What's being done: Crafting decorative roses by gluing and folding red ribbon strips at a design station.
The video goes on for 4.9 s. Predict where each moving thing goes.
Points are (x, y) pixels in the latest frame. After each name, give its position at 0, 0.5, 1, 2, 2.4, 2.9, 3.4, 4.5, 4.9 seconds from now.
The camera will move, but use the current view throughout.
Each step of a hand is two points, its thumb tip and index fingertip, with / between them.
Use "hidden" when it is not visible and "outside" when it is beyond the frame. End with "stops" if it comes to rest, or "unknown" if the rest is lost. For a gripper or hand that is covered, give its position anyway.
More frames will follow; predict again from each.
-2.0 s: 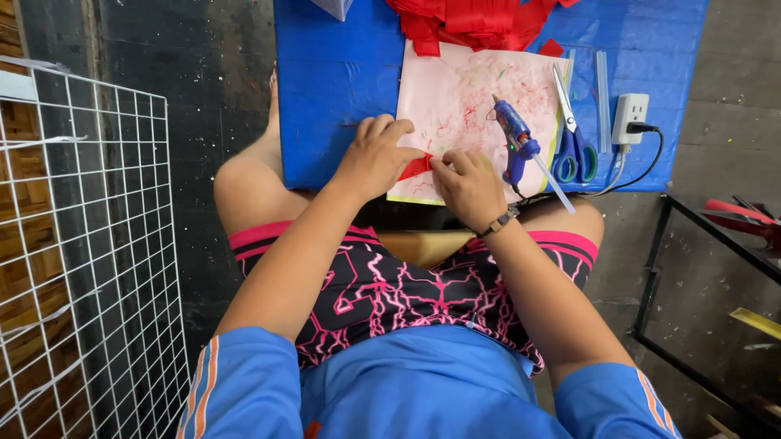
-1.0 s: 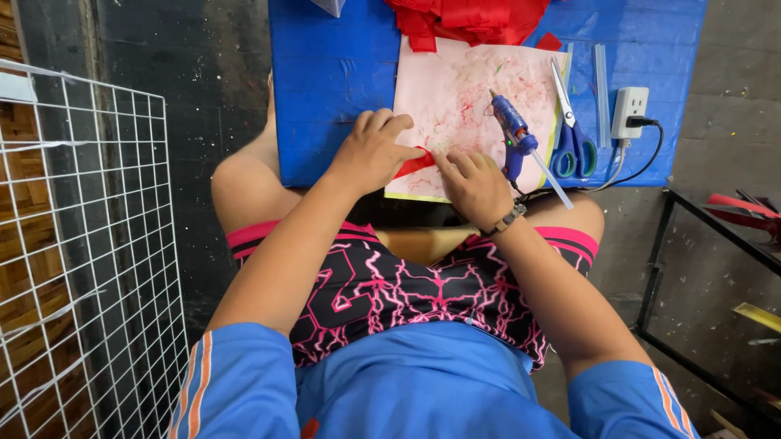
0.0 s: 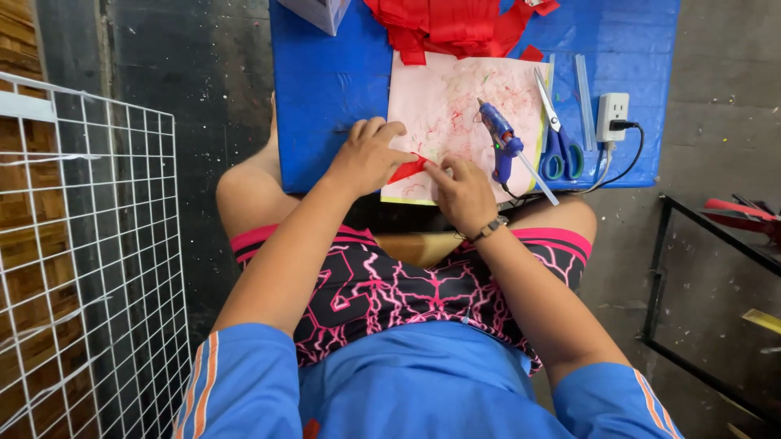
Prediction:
red ribbon strip: (409, 169) (415, 166) (411, 175) (446, 212) (446, 212) (447, 215) (448, 219) (462, 223) (461, 221)
left hand: (398, 164)/(411, 162) (411, 151)/(413, 141) (416, 169)/(412, 162) (445, 221)/(421, 176) (446, 228)/(427, 182) (457, 234)/(433, 186) (459, 239)/(431, 184) (472, 252)/(450, 198) (471, 250)/(451, 202)
right hand: (438, 179)/(424, 165) (460, 196)/(458, 169) (458, 201)/(458, 174) (454, 243)/(465, 241) (461, 237)/(469, 231) (470, 236)/(472, 241) (469, 239)/(472, 245) (487, 249)/(478, 263) (483, 247)/(477, 255)

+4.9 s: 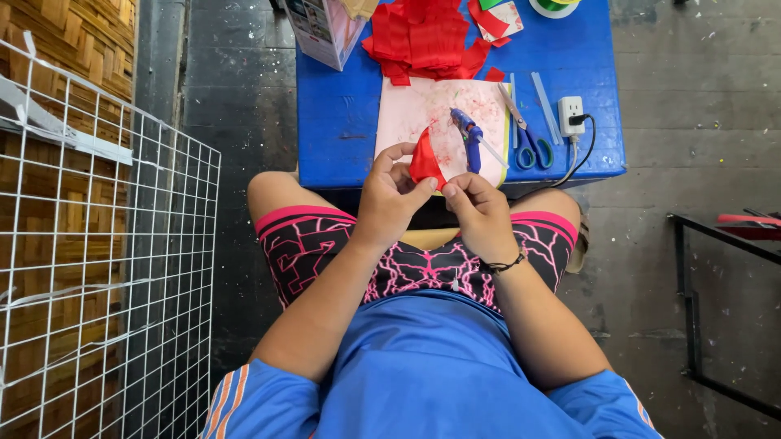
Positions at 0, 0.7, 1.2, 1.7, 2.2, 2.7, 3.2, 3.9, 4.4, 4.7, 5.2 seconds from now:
red ribbon strip: (426, 162) (438, 162) (442, 160) (447, 164) (452, 170) (441, 179) (449, 197) (448, 194) (450, 190) (443, 181) (458, 190)
left hand: (435, 182)/(417, 147) (434, 181)/(416, 141) (439, 182)/(424, 139) (446, 187)/(431, 141) (452, 192)/(441, 148) (440, 171)/(440, 170) (448, 188)/(451, 185) (443, 180)/(450, 176) (446, 176)/(452, 171) (434, 167)/(440, 159) (456, 182)/(463, 173)
right hand: (447, 185)/(444, 195) (450, 191)/(449, 186) (450, 181)/(455, 184) (451, 184)/(450, 185) (454, 189)/(459, 193) (452, 196)/(449, 188) (466, 172)/(461, 166) (486, 191)/(463, 186) (496, 193)/(470, 183) (502, 183)/(489, 167) (474, 181)/(479, 143)

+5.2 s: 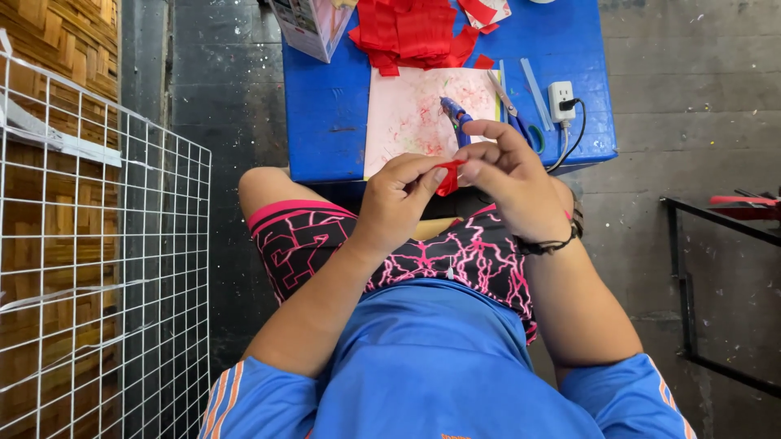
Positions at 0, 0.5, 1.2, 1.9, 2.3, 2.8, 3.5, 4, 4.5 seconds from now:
red ribbon strip: (448, 177) (454, 180) (449, 187) (450, 188) (447, 179) (450, 193) (446, 189) (446, 191) (443, 181)
left hand: (445, 169)/(452, 159) (444, 174)/(456, 167) (445, 173)/(452, 166) (446, 175)/(453, 167) (445, 168)/(453, 159) (447, 172)/(452, 172) (441, 164)/(445, 170) (440, 168)/(443, 173) (449, 176)/(445, 165)
right hand: (464, 167)/(468, 129) (467, 170)/(458, 139) (456, 176)/(453, 146) (455, 177)/(451, 146) (457, 180)/(457, 143) (454, 188)/(465, 134) (501, 158)/(498, 157) (495, 166)/(489, 206) (462, 187)/(460, 188)

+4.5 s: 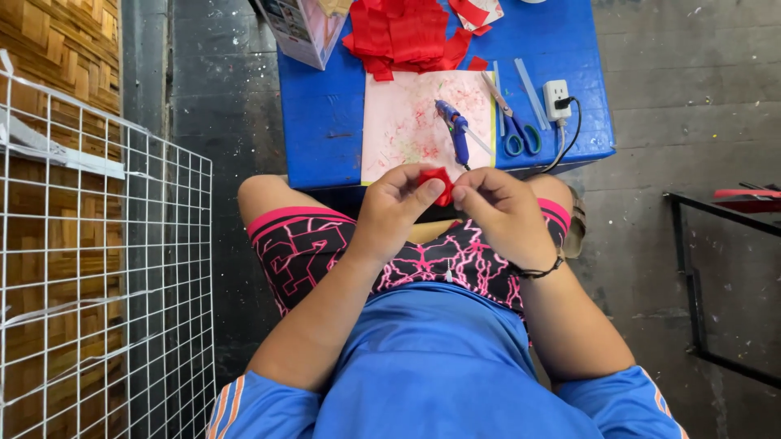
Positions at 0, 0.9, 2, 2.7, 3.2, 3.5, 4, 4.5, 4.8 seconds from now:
red ribbon strip: (437, 185) (406, 181) (435, 203) stops
blue-handled scissors: (510, 117) (516, 116) (453, 221) stops
left hand: (442, 180)/(438, 169) (407, 172)/(409, 172) (442, 192)/(438, 196) stops
right hand: (456, 190)/(455, 191) (517, 144)/(531, 126) (446, 291)/(440, 214) (460, 289)/(441, 221) (451, 284)/(442, 226) (447, 282)/(443, 228) (454, 293)/(441, 228) (442, 281)/(443, 231) (447, 287)/(440, 230)

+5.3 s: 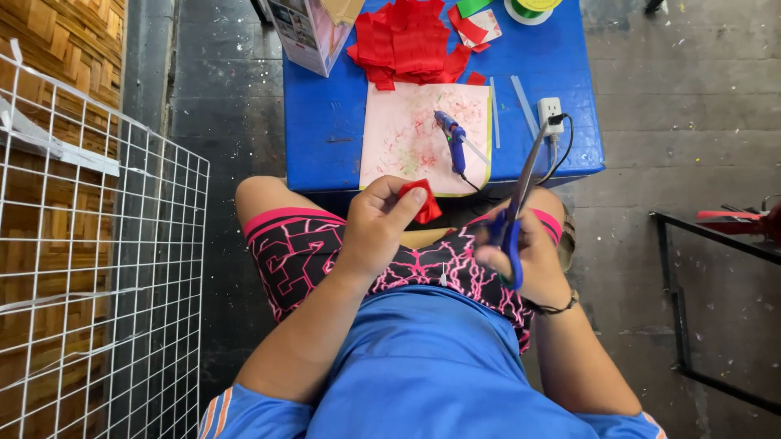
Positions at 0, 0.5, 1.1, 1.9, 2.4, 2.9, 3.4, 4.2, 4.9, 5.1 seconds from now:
red ribbon strip: (422, 201) (392, 188) (391, 185) (426, 211) (439, 200) (422, 181) hidden hidden hidden hidden
blue-handled scissors: (515, 210) (532, 173) (516, 132) stops
left hand: (428, 188)/(426, 194) (387, 176)/(394, 177) (380, 176)/(385, 174) (426, 208)/(427, 204) (401, 190)/(422, 183) (402, 174)/(405, 183) outside (370, 84)/(359, 43) (372, 56)/(363, 55) (373, 71)/(367, 73)
right hand: (470, 254)/(486, 217) (506, 195)/(533, 171) (512, 149)/(526, 139) (432, 217)/(432, 215) (449, 202)/(449, 210) (449, 187)/(438, 194) (417, 216)/(416, 216) (411, 206)/(410, 216) stops

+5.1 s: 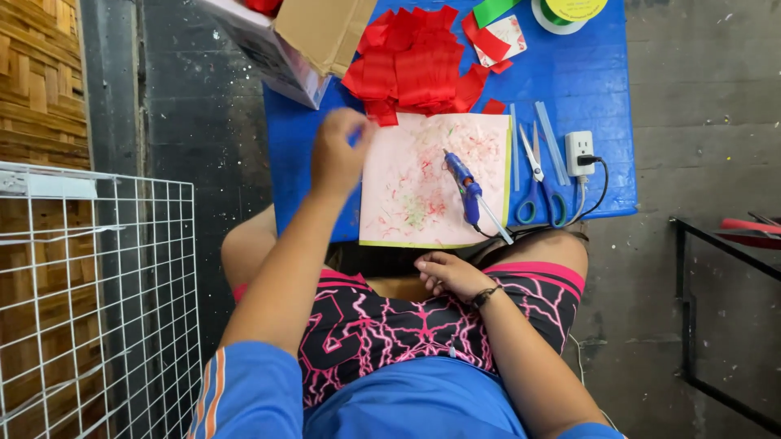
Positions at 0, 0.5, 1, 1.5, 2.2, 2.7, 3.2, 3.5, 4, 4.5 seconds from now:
blue hot glue gun: (466, 183) (466, 183) (467, 179) (437, 195) (425, 186) (425, 189) (426, 191) (426, 195) (428, 204) (431, 214)
left hand: (375, 123)/(368, 126) (417, 229)/(405, 217) (404, 217)/(392, 193) stops
right hand: (417, 264)/(416, 265) (449, 260)/(446, 262) (454, 194)/(473, 193) (430, 213)/(436, 223) (414, 197)/(433, 197) (413, 200)/(433, 200) (414, 204)/(434, 206) (416, 209)/(435, 211) (416, 216)/(437, 218) (420, 228)/(442, 231)

